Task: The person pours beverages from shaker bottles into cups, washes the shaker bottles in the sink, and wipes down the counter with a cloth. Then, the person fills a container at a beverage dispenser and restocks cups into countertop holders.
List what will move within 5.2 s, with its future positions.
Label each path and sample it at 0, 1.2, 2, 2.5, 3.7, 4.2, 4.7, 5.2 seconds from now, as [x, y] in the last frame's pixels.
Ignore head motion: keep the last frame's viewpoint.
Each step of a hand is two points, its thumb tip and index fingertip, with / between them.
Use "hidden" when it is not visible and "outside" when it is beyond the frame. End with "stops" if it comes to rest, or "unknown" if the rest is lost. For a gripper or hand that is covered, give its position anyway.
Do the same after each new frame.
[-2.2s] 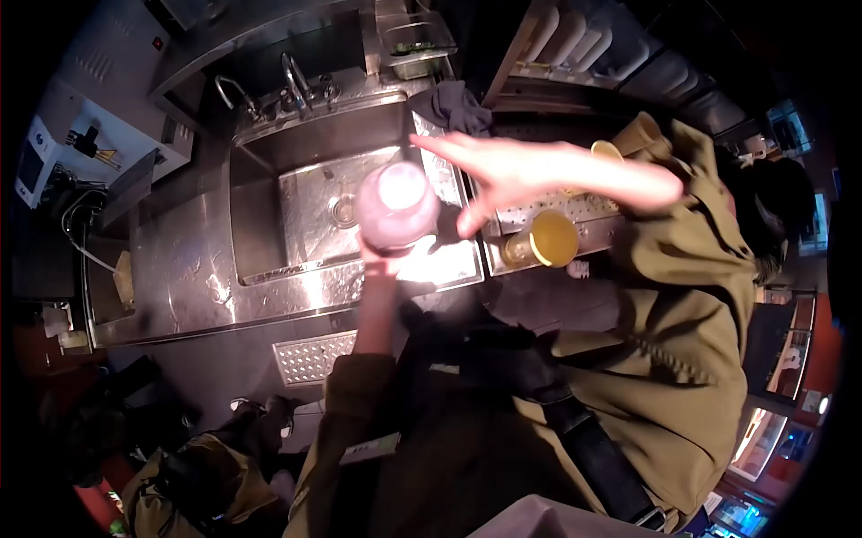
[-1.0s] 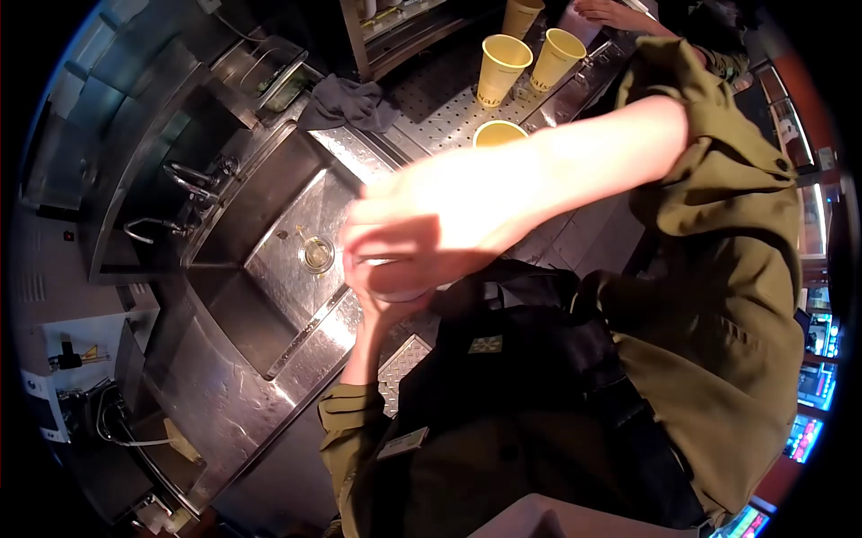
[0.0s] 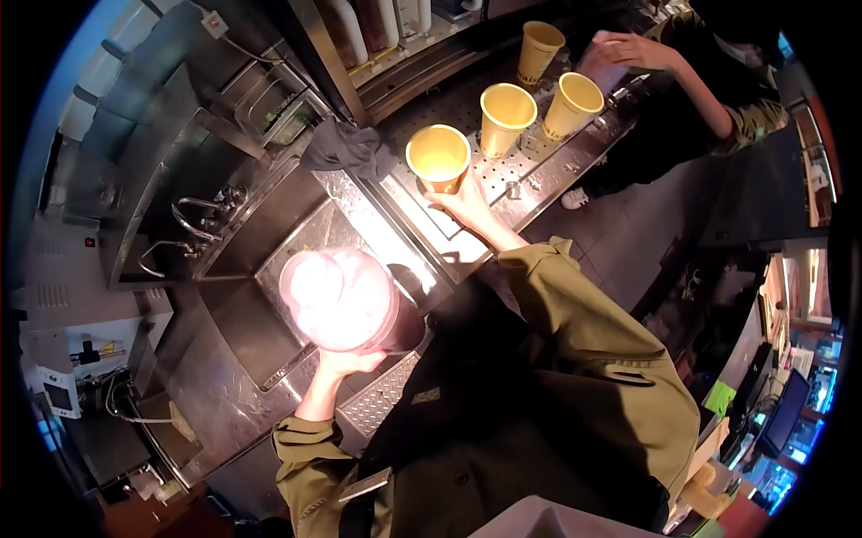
clear graduated shaker bottle: [366, 320] [394, 198] [384, 196] [487, 166] [498, 153] [446, 167] [379, 208] [371, 205]
clear domed shaker lid: [334, 293] [452, 123] [440, 124] [527, 73] [516, 83] [515, 67] [435, 125] [435, 123]
yellow paper cup: [439, 161] [460, 156] stops
left hand: [378, 366]/[361, 304] [407, 212]/[391, 133] [397, 215]/[365, 132] [507, 169]/[459, 90] [522, 139]/[475, 80] [468, 163]/[408, 90] [410, 199]/[382, 126] [404, 201]/[379, 125]
right hand: [436, 187]/[464, 145] [483, 89]/[461, 102] [468, 85]/[455, 96] [555, 44]/[535, 65] [543, 53]/[520, 69] [548, 38]/[517, 53] [458, 82]/[441, 105] [462, 78]/[441, 100]

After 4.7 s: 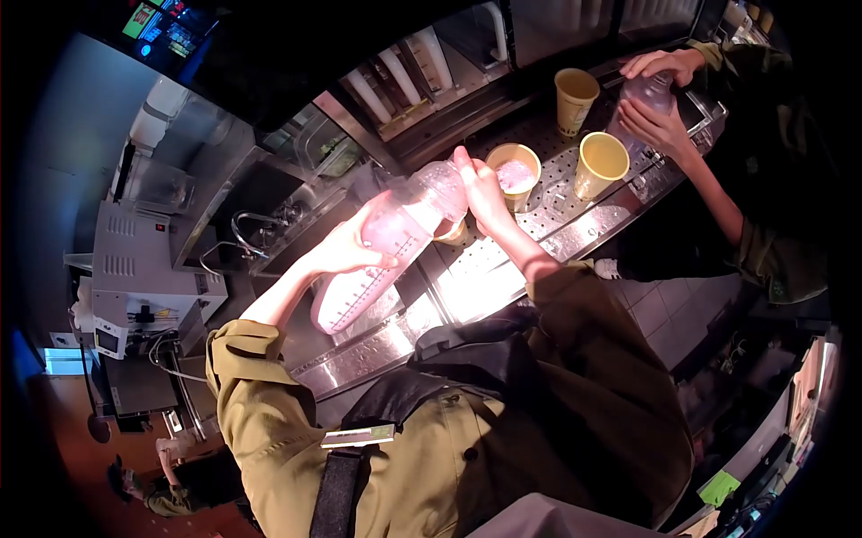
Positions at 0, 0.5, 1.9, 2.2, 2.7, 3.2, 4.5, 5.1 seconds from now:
clear graduated shaker bottle: [370, 266] [365, 263] [430, 183] [431, 179] [427, 177] [427, 177] [358, 228] [393, 174]
clear domed shaker lid: [439, 190] [439, 188] [529, 147] [531, 147] [531, 147] [535, 147] [539, 149] [543, 146]
left hand: [394, 264]/[387, 192] [388, 265]/[384, 191] [457, 192]/[474, 121] [460, 190]/[479, 124] [457, 188]/[477, 124] [453, 189]/[473, 122] [374, 250]/[397, 172] [421, 191]/[444, 111]
right hand: [459, 150]/[451, 167] [461, 147]/[452, 163] [568, 123]/[542, 136] [572, 124]/[548, 135] [572, 124]/[547, 136] [578, 125]/[550, 132] [579, 128]/[554, 127] [584, 129]/[559, 126]

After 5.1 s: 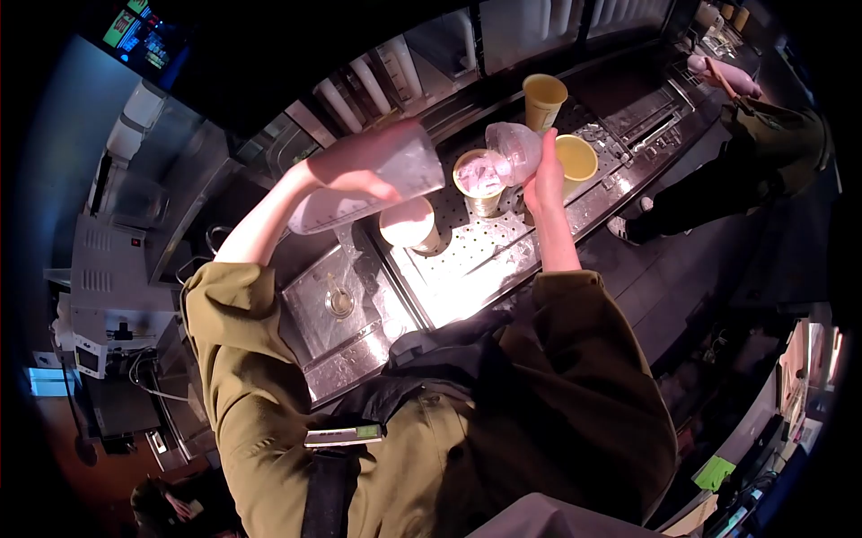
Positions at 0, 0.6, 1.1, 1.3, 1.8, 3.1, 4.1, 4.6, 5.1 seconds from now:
clear graduated shaker bottle: [366, 182] [414, 164] [403, 172] [361, 220] [345, 248] hidden hidden hidden [364, 225]
clear domed shaker lid: [513, 151] [513, 152] [493, 138] [379, 175] [303, 228] hidden hidden hidden [323, 197]
yellow paper cup: [411, 226] [411, 226] [411, 226] [411, 226] [402, 233] outside outside hidden hidden
yellow paper cup: [480, 182] [480, 182] [480, 182] [480, 182] [480, 182] hidden outside outside hidden
left hand: [394, 198]/[416, 119] [441, 189]/[478, 125] [449, 187]/[471, 97] [388, 241]/[328, 136] [362, 255]/[282, 242] [609, 388]/[603, 344] outside outside [566, 433]/[566, 416]
right hand: [553, 132]/[528, 131] [548, 134]/[525, 135] [540, 120]/[522, 116] [395, 150]/[397, 114] [405, 249]/[386, 186] outside outside outside [611, 527]/[639, 516]

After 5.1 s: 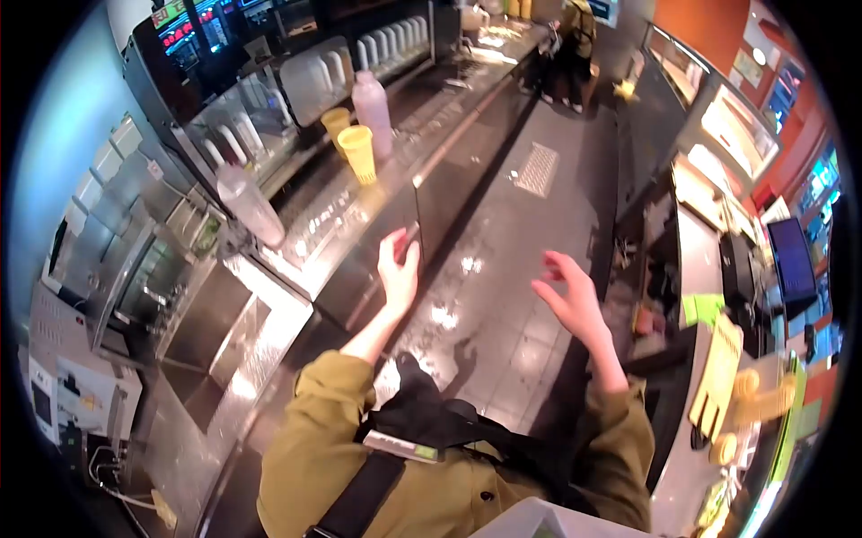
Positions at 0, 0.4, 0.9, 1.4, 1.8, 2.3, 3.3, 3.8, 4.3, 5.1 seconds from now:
clear graduated shaker bottle: [374, 124] [374, 124] [377, 110] [406, 124] [352, 186] [215, 427] [174, 456] [160, 460] [246, 268] [428, 77]
clear domed shaker lid: [366, 91] [366, 91] [380, 88] [395, 94] [330, 150] [165, 413] [133, 453] [116, 443] [201, 228] [413, 44]
small clear shaker cap: [364, 77] [364, 77] [374, 78] [389, 118] hidden hidden hidden hidden hidden hidden
clear square plastic pitcher: hidden hidden hidden hidden [79, 264] [79, 264] [74, 266] [64, 303] [309, 222] [499, 49]
left hand: [418, 244]/[407, 230] [407, 125]/[381, 121] [395, 103]/[360, 98] [422, 110]/[373, 110] [374, 166]/[314, 191] [205, 399]/[176, 446] [159, 431]/[150, 472] [156, 405]/[133, 440] [297, 209]/[247, 210] [440, 63]/[404, 60]
right hand: [536, 286]/[548, 254] [352, 82]/[356, 60] [364, 85]/[370, 80] [390, 124]/[383, 116] [372, 143]/[363, 135] [79, 293]/[78, 276] [68, 300]/[74, 276] [76, 275]/[81, 272] [345, 153]/[345, 148] [478, 22]/[493, 28]

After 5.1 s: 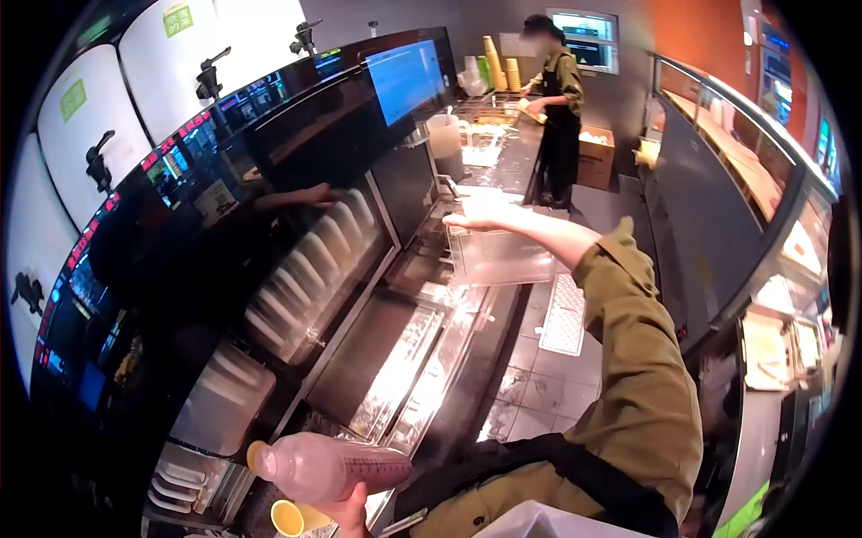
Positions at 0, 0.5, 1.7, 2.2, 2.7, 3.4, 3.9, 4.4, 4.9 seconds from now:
clear graduated shaker bottle: [357, 469] [426, 341] [444, 323] [449, 390] outside outside outside outside outside
clear domed shaker lid: [294, 465] [373, 351] [397, 334] [432, 380] outside [278, 504] [285, 505] [282, 503] [268, 492]
clear square plastic pitcher: [498, 250] [481, 198] [432, 199] stops
left hand: [360, 489]/[300, 459] [431, 347]/[398, 347] [454, 323]/[384, 347] [484, 386]/[404, 406] outside outside outside/[266, 529] outside/[259, 524] outside/[239, 522]
right hand: [448, 223]/[480, 221] [475, 153]/[476, 166] [436, 67]/[441, 64] [452, 373]/[407, 363] outside [269, 486]/[269, 487] [278, 484]/[277, 484] [273, 485]/[276, 484] [261, 470]/[260, 476]

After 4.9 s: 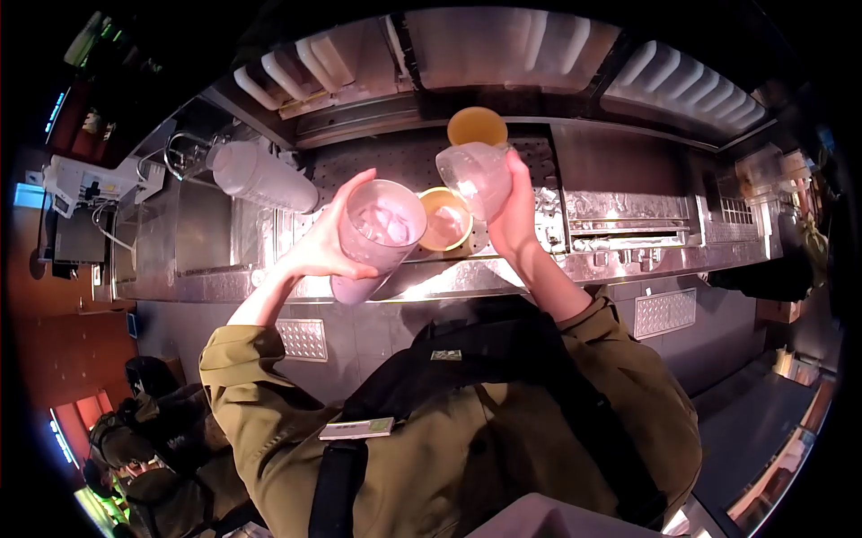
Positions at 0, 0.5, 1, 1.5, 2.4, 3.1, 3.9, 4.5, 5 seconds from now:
clear graduated shaker bottle: [373, 239] [410, 147] [402, 137] [397, 137] [360, 252] [354, 253] [386, 167] [399, 134] [388, 135]
clear domed shaker lid: [474, 178] [502, 106] [496, 109] [497, 111] [463, 191] [458, 197] [515, 114] [504, 108] [504, 107]
left hand: [373, 274]/[370, 171] [428, 161]/[452, 89] [426, 154]/[464, 90] [422, 158]/[464, 90] [376, 268]/[410, 182] [372, 270]/[407, 186] [403, 191]/[402, 172] [434, 156]/[466, 90] [422, 152]/[454, 87]
right hand: [516, 152]/[483, 147] [535, 96]/[513, 91] [529, 98]/[514, 93] [527, 99]/[511, 96] [493, 166]/[471, 164] [491, 172]/[473, 167] [546, 104]/[531, 93] [534, 94]/[519, 92] [538, 93]/[520, 89]

